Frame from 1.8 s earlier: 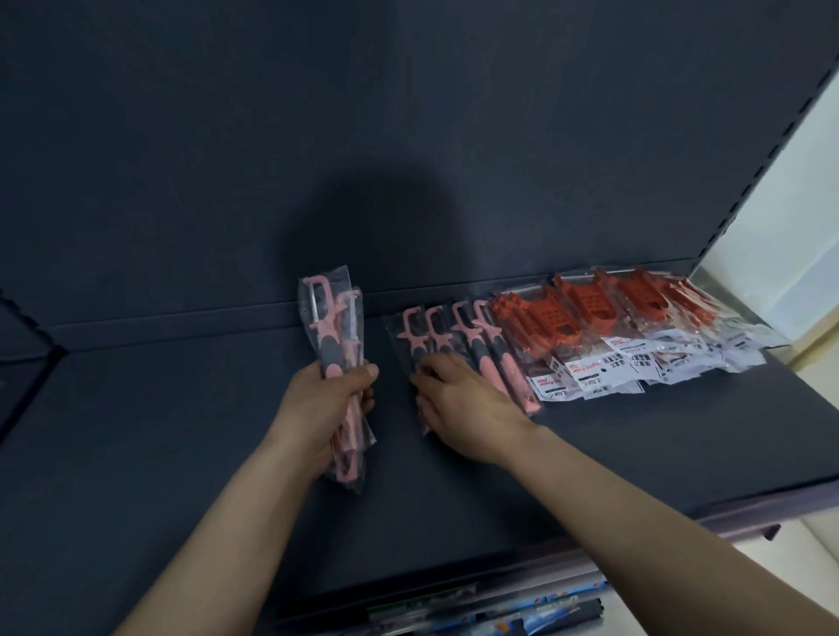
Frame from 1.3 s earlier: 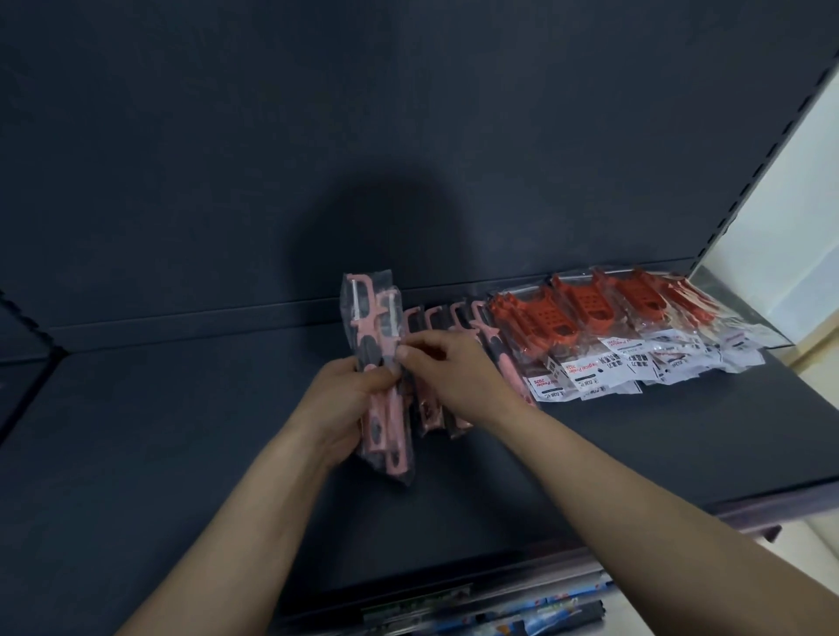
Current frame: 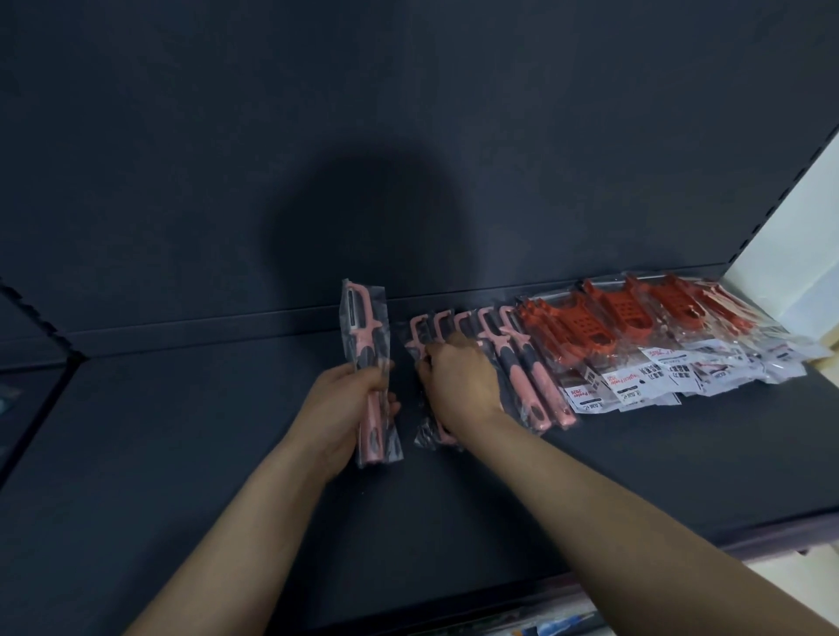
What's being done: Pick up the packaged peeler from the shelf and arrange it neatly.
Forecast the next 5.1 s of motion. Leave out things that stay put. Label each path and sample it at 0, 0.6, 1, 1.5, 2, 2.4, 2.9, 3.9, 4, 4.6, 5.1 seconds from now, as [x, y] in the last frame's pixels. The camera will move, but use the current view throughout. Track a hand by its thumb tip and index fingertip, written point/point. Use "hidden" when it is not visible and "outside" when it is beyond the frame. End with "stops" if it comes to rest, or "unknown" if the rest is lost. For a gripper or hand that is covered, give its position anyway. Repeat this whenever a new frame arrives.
pink packaged peeler: [368, 367] [399, 361] [406, 356] [410, 363] [404, 361] [413, 361] [412, 383] [412, 383] [412, 383] [412, 383] hidden
left hand: [384, 379]/[396, 369] [411, 373]/[410, 361] [411, 363]/[426, 359] [360, 372]/[365, 362] [356, 378]/[364, 370] [362, 381]/[370, 373] [390, 384]/[400, 378] [391, 379]/[405, 368] [358, 387]/[367, 375] outside outside
right hand: [427, 351]/[432, 349] [415, 326]/[410, 324] [399, 342]/[398, 345] [410, 359]/[410, 330] [419, 374]/[412, 364] [431, 371]/[423, 359] [438, 371]/[450, 374] [448, 375]/[454, 372] [416, 382]/[420, 367] outside outside

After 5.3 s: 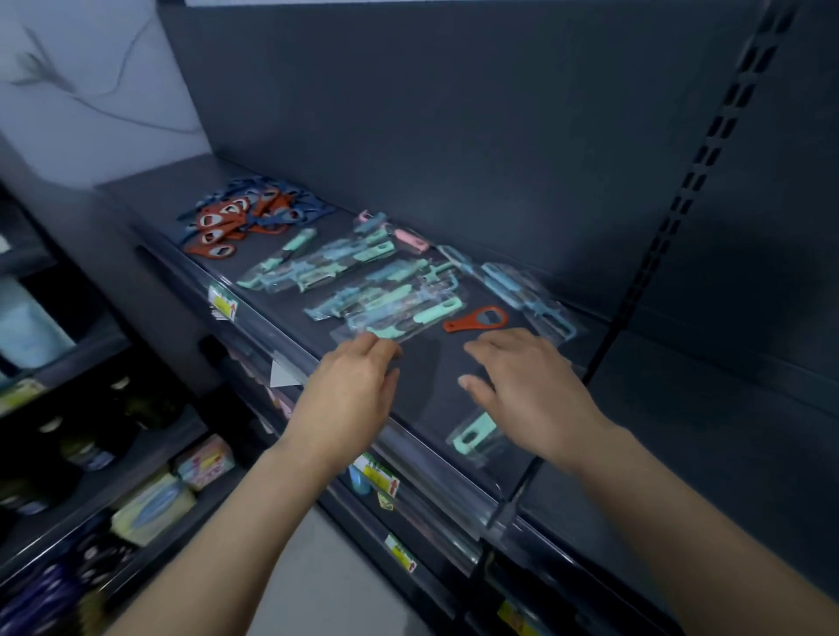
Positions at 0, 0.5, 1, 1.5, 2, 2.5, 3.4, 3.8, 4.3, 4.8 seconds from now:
pink packaged peeler: [397, 233] [397, 233] [397, 233] [397, 233] [394, 233] [391, 229] [326, 254] [328, 266] [324, 239] [324, 239]
bunch of green packaged peelers: [341, 265] [341, 265] [341, 265] [341, 265] [341, 265] [341, 265] [341, 265] [341, 265] [329, 256] [324, 253]
green packaged peeler: hidden [382, 300] [382, 300] [382, 300] [382, 300] [382, 300] [380, 293] [386, 281] [416, 297] [411, 319]
green packaged peeler: hidden [389, 280] [389, 280] [389, 280] [389, 280] [389, 280] [401, 282] [384, 292] [414, 305] [405, 322]
green packaged peeler: [409, 324] [409, 324] [409, 324] [409, 324] [409, 324] [409, 324] [409, 324] [409, 324] [409, 324] [391, 347]
left hand: [395, 362]/[399, 346] [363, 315]/[375, 305] [412, 319]/[420, 317] [355, 258]/[363, 254] [394, 231]/[410, 231] [396, 235]/[410, 234] [322, 281]/[337, 281] [335, 277]/[336, 266] [342, 280]/[361, 264] [340, 266]/[345, 250]
right hand: [456, 369]/[461, 349] [403, 327]/[422, 310] [450, 344]/[475, 337] [386, 276]/[404, 273] [389, 256]/[413, 259] [393, 271]/[425, 276] [372, 287]/[426, 273] [385, 287]/[406, 282] [412, 294]/[441, 291] [415, 330]/[407, 327]

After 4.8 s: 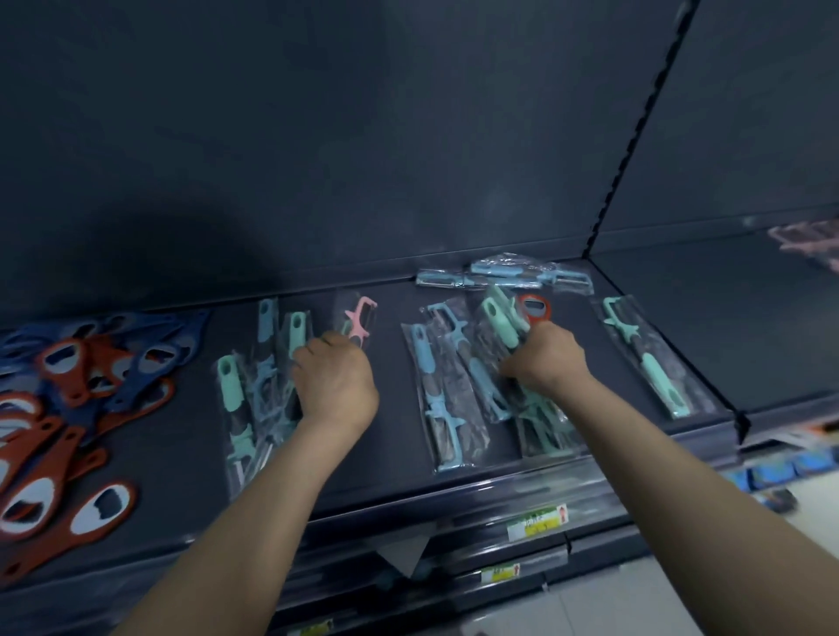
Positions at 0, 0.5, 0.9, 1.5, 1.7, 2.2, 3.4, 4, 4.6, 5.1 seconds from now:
pink packaged peeler: [357, 330] [357, 330] [366, 383] [390, 374] [385, 364] [305, 391] [478, 380] [569, 376] [701, 351] [789, 334]
bunch of green packaged peelers: [304, 367] [324, 377] [303, 392] [300, 370] [290, 359] [184, 427] [260, 352] [331, 362] [581, 325] [648, 334]
green packaged peeler: [520, 354] [435, 326] [389, 357] [400, 333] [400, 327] [295, 335] [492, 335] [558, 333] [688, 317] [789, 318]
green packaged peeler: [515, 361] [431, 339] [385, 369] [399, 351] [397, 344] [300, 355] [485, 352] [555, 350] [682, 332] [777, 330]
green packaged peeler: [535, 393] [445, 361] [402, 390] [417, 373] [413, 367] [316, 375] [498, 378] [583, 372] [709, 353] [792, 351]
left hand: [346, 367]/[325, 345] [349, 376]/[351, 374] [317, 388]/[319, 361] [309, 362]/[299, 358] [295, 342]/[298, 350] [207, 411]/[183, 426] [278, 355]/[254, 356] [344, 349]/[328, 346] [588, 319]/[581, 322] [648, 359]/[639, 342]
right hand: [512, 363]/[531, 362] [416, 343]/[429, 340] [350, 372]/[381, 347] [374, 360]/[391, 351] [376, 355]/[388, 346] [289, 361]/[298, 349] [465, 352]/[475, 348] [523, 349]/[536, 344] [654, 330]/[661, 328] [736, 326]/[747, 330]

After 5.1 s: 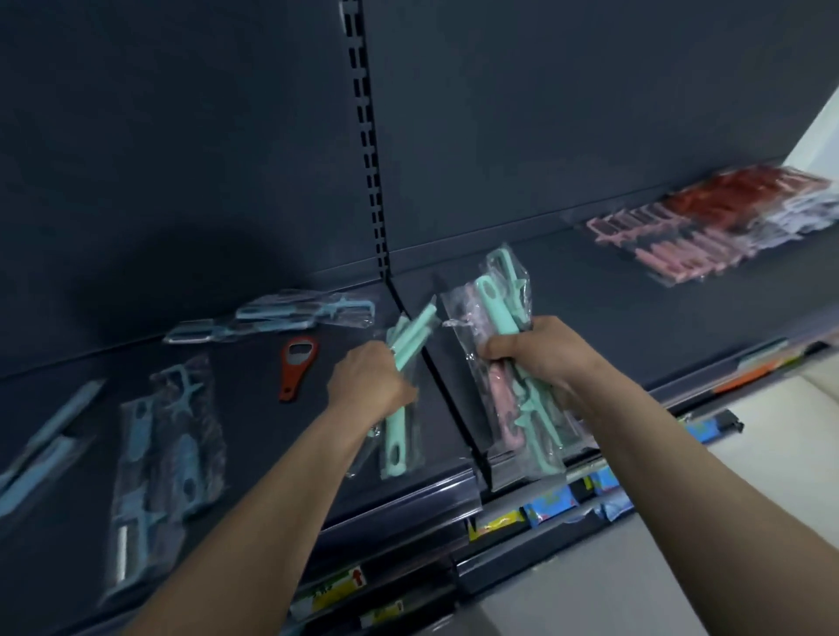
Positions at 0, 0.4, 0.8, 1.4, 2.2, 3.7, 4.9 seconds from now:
pink packaged peeler: [490, 370] [538, 341] [575, 316] [576, 276] [574, 256] [619, 241] [638, 231]
bunch of green packaged peelers: [391, 374] [467, 337] [539, 313] [545, 275] [543, 269] [575, 257] [571, 263]
green packaged peeler: [528, 338] [579, 308] [611, 290] [624, 261] [575, 272] [615, 265] [615, 265]
green packaged peeler: [516, 354] [570, 325] [602, 303] [614, 273] [567, 280] [607, 282] [607, 282]
green packaged peeler: [518, 380] [569, 347] [595, 320] [603, 289] [574, 298] [612, 299] [612, 299]
green packaged peeler: [397, 413] [487, 353] [559, 323] [566, 285] [561, 277] hidden hidden
left hand: [410, 397]/[390, 382] [501, 335]/[489, 339] [582, 313]/[567, 306] [589, 267]/[570, 268] [575, 258]/[556, 261] [608, 246]/[593, 248] [591, 253]/[589, 252]
right hand: [479, 353]/[492, 355] [533, 328]/[535, 324] [570, 296]/[561, 303] [588, 243]/[599, 257] [577, 260]/[568, 268] [626, 253]/[613, 248] [617, 225]/[617, 247]

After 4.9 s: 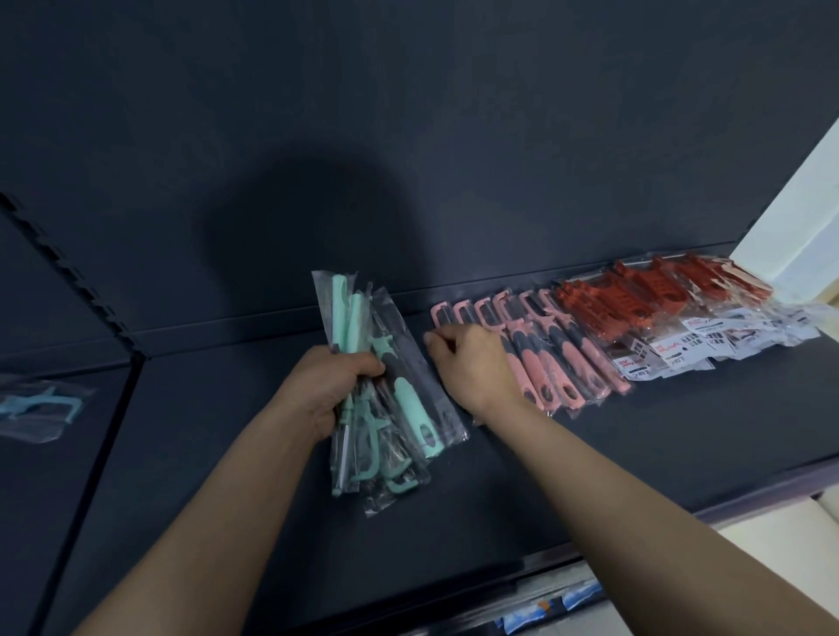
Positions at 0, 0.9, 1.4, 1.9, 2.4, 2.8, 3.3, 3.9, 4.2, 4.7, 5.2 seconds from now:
bunch of green packaged peelers: [350, 380] [330, 381] [335, 377] [403, 344] [428, 341] [398, 348] [310, 405] [310, 381] [303, 387] [301, 392] [298, 393]
green packaged peeler: [404, 391] [422, 374] [426, 366] [399, 358] stops
green packaged peeler: [383, 420] [383, 420] [383, 420] hidden hidden hidden [387, 377] [370, 385] [357, 386] [374, 386] [388, 370]
left hand: [383, 369]/[383, 365] [368, 367]/[364, 357] [374, 362]/[370, 352] [440, 335]/[441, 330] [462, 333]/[461, 328] [437, 323]/[434, 326] [361, 383]/[334, 395] [357, 375]/[337, 372] [356, 373]/[342, 377] [342, 388]/[322, 380] [336, 388]/[315, 377]
right hand: [430, 333]/[433, 360] [424, 355]/[430, 336] [421, 348]/[425, 344] [509, 338]/[505, 325] [504, 341]/[494, 318] [471, 318]/[461, 320] [396, 359]/[405, 357] [364, 394]/[377, 390] [354, 387]/[351, 386] [393, 366]/[383, 362] [390, 369]/[392, 361]

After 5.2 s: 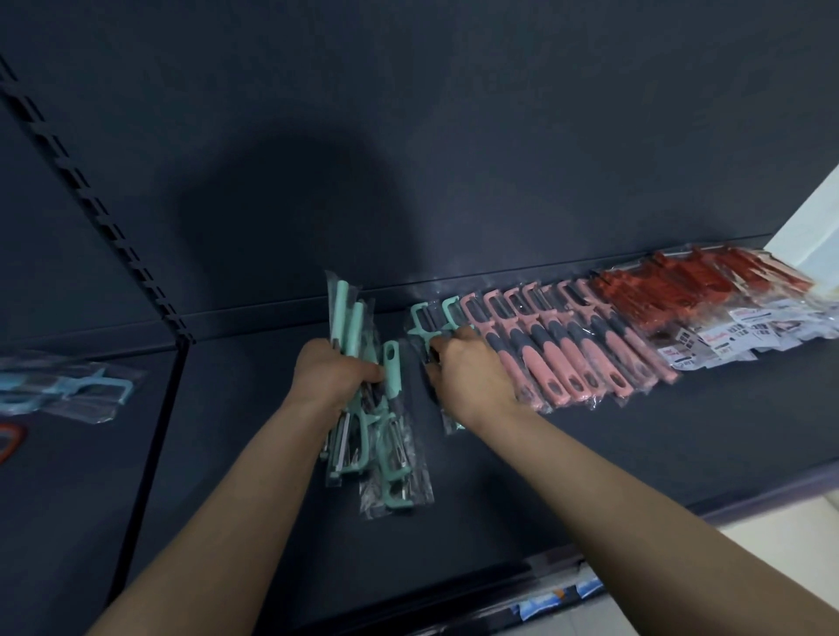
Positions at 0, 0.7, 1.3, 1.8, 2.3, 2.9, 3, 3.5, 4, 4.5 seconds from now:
bunch of green packaged peelers: [346, 378] [275, 395] [217, 415] [271, 398] [284, 402] [318, 393] [321, 392] [280, 347] [292, 361] [278, 379]
green packaged peeler: [434, 357] [436, 337] stops
green packaged peeler: [393, 426] [345, 429] [295, 383] [378, 369] [371, 370] [365, 377] stops
green packaged peeler: hidden hidden hidden [289, 432] [304, 433] [350, 406] [354, 405] [372, 354] [367, 367] [368, 371]
left hand: [385, 374]/[361, 362] [308, 394]/[286, 377] [241, 414]/[216, 398] [299, 396]/[294, 381] [314, 397]/[309, 388] [365, 384]/[356, 370] [369, 389]/[366, 371] [323, 329]/[304, 319] [332, 344]/[315, 330] [319, 362]/[304, 349]
right hand: [439, 355]/[438, 348] [374, 388]/[354, 371] [362, 374]/[364, 360] [436, 385]/[415, 352] [417, 385]/[408, 378] [385, 363]/[392, 358] [374, 349]/[383, 335] [395, 311]/[404, 309] [368, 408]/[366, 383] [376, 401]/[380, 366]

